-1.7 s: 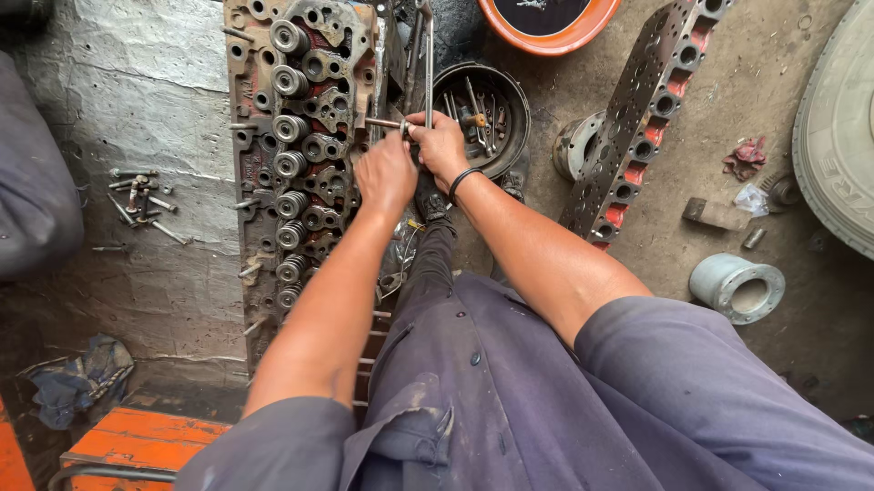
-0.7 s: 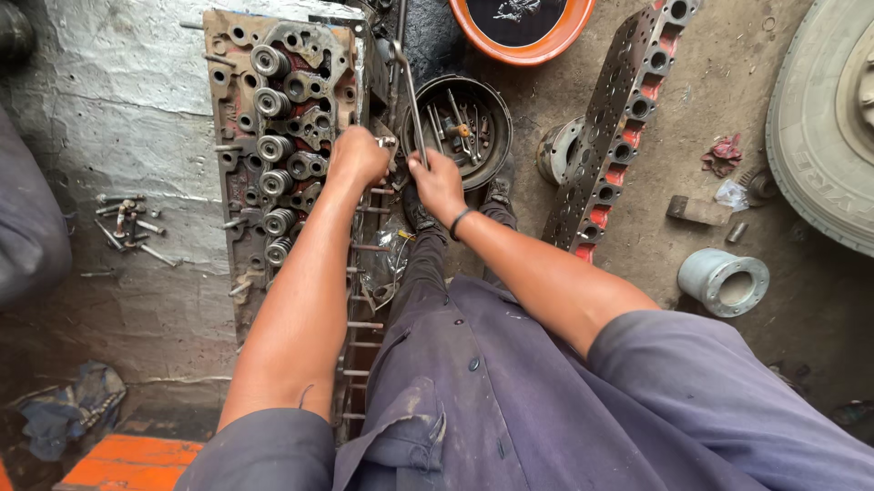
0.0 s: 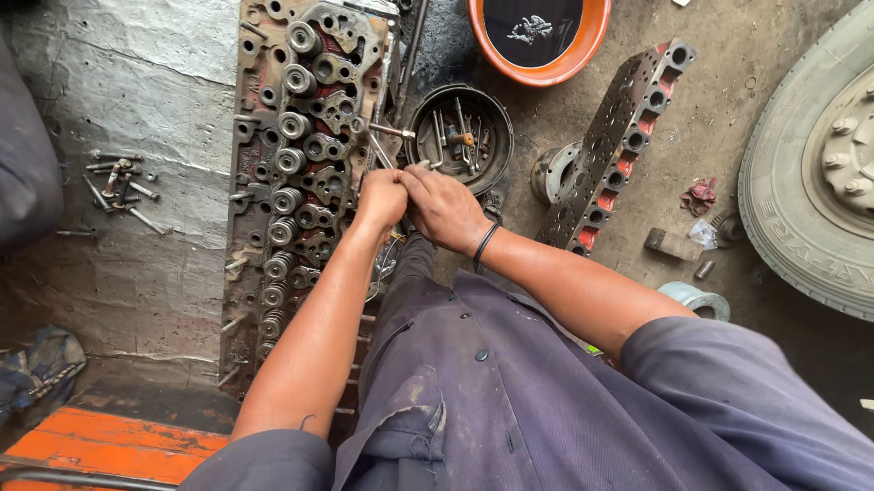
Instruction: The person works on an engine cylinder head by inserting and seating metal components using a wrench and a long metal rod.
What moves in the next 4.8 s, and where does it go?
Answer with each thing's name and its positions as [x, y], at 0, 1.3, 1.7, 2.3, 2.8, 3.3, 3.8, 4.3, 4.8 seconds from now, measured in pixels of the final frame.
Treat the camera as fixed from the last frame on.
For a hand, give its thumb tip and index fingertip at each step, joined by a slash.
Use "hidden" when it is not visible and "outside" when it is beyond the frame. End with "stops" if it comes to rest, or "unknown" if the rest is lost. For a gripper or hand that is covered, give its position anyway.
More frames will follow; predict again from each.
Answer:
offset double ring spanner: [386, 164] [397, 187] [388, 191] [385, 186] stops
long silver wrench: hidden [483, 103] [422, 85] [414, 93] [390, 159] [424, 86] [407, 89] [395, 150] [417, 92]
threaded stud with nuts: [392, 131] [392, 131] [386, 131] [382, 129] [372, 133] stops
left hand: [405, 185]/[416, 186] [413, 199]/[407, 201] [414, 212]/[400, 212] [422, 209]/[401, 202] [407, 197]/[396, 197] [413, 202]/[396, 201] [414, 201]/[397, 201] [409, 199]/[396, 194] [416, 202]/[399, 201]
right hand: [413, 208]/[400, 171] [467, 107]/[471, 122] [406, 81]/[409, 92] [392, 101]/[400, 110] [377, 175]/[382, 165] [427, 51]/[424, 74] [393, 75]/[399, 92] [374, 159]/[389, 157] [415, 66]/[414, 87]

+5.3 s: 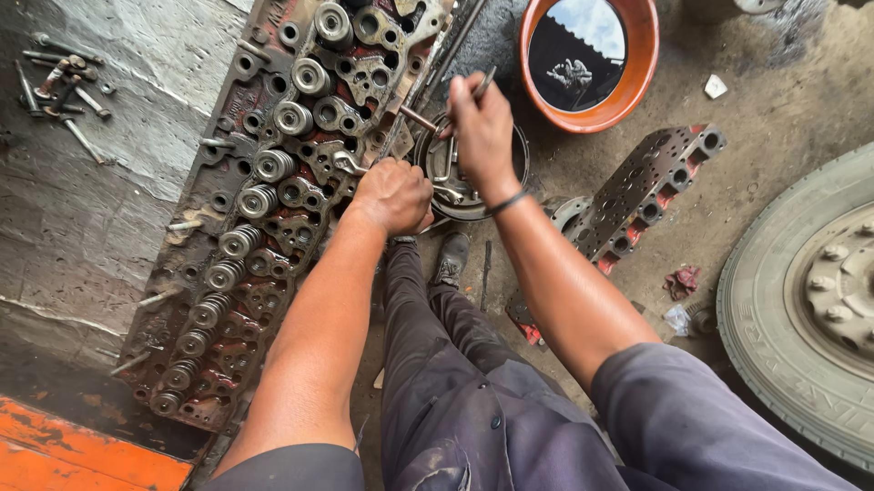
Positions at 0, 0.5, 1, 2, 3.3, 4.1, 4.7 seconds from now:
long silver wrench: [468, 102] [456, 161] [473, 95] [470, 105] [476, 89] [435, 163] [476, 92]
left hand: [426, 216]/[405, 202] [421, 207]/[410, 194] [427, 208]/[409, 200] [426, 212]/[409, 199] [430, 212]/[410, 198] [416, 201]/[409, 191] [429, 216]/[413, 198]
right hand: [455, 82]/[457, 105] [445, 148]/[448, 153] [464, 72]/[465, 89] [487, 76]/[484, 122] [494, 38]/[497, 79] [397, 175]/[420, 191] [492, 33]/[491, 67]

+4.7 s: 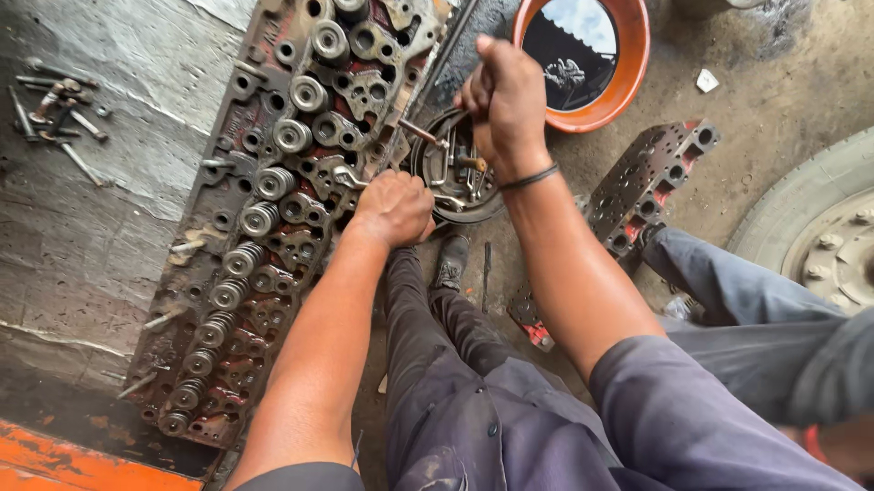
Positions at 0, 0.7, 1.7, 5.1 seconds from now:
long silver wrench: [468, 102] [432, 174] [461, 119] hidden
right hand: [481, 45]/[482, 77] [402, 187]/[422, 204] [445, 89]/[455, 119] [495, 189]/[501, 195]

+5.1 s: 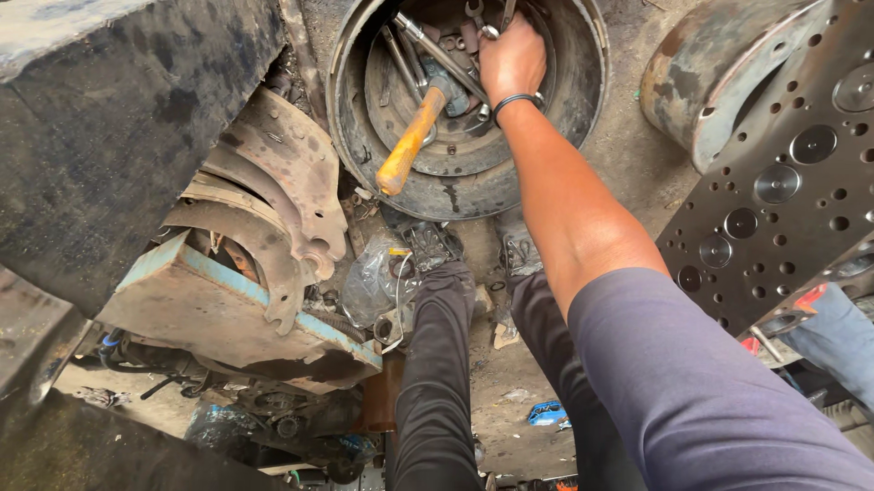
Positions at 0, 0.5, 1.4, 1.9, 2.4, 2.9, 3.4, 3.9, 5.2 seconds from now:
offset double ring spanner: hidden hidden [325, 419] [290, 422] [246, 426] [191, 430] [198, 418] [202, 414] [257, 318]
long silver wrench: hidden hidden [619, 462] outside outside outside stops
small open-end wrench: hidden hidden [658, 403] outside outside outside stops
dark slim wrench: [508, 16] [490, 15] outside outside outside hidden outside outside outside
right hand: [476, 30]/[495, 28] [469, 43]/[481, 32] outside outside outside unknown

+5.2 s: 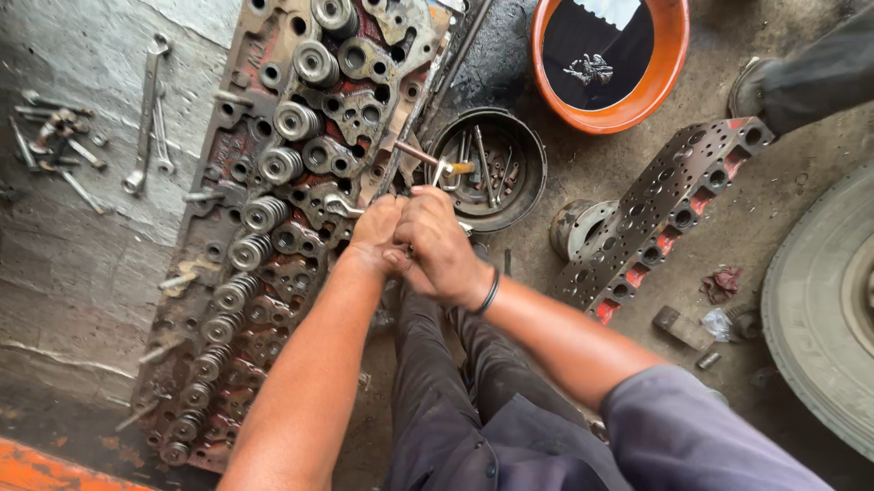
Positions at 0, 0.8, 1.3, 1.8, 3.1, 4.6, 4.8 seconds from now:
dark slim wrench: [426, 205] [467, 105] [468, 112] [461, 156] [465, 123] [462, 112] [461, 111]
left hand: [405, 228]/[408, 215] [428, 239]/[414, 229] stops
right hand: [386, 248]/[399, 237] [502, 17]/[488, 50] [486, 50]/[486, 80] [471, 129]/[473, 155] [490, 54]/[485, 100] [484, 13]/[488, 53] [473, 16]/[480, 49]

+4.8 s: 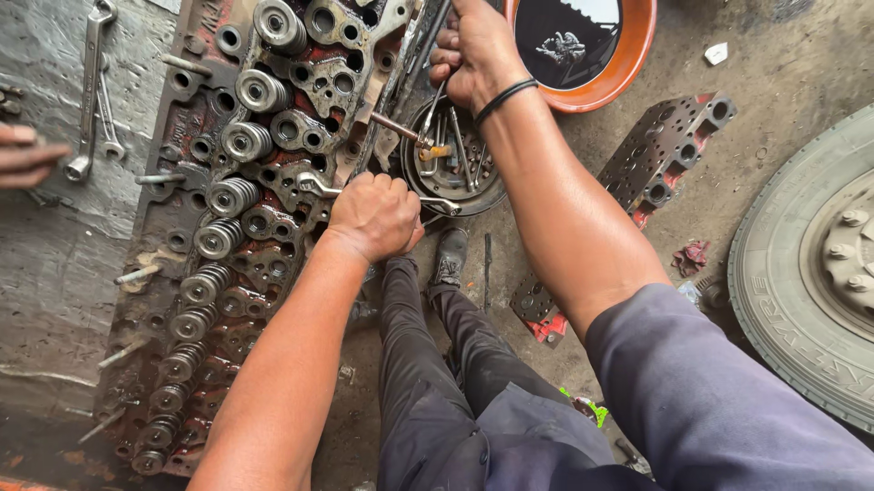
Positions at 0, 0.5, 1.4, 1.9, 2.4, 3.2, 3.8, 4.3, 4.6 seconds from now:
dark slim wrench: [441, 90] [450, 103] [456, 95] [450, 100] [451, 111] [409, 163] [427, 123] [441, 94] [440, 101]
left hand: [415, 220]/[400, 211] [419, 226]/[403, 211] [412, 226]/[396, 215] [406, 225]/[397, 211] [409, 229]/[393, 216] [390, 206]/[386, 195] [402, 213]/[392, 207] [410, 228]/[392, 215] [407, 227]/[392, 214]
right hand: outside/[460, 24] [459, 37]/[468, 72] outside/[489, 39] [429, 55]/[444, 89] [460, 64]/[463, 108] [373, 181]/[393, 190] [426, 152]/[426, 179] outside/[472, 24] [440, 39]/[448, 92]

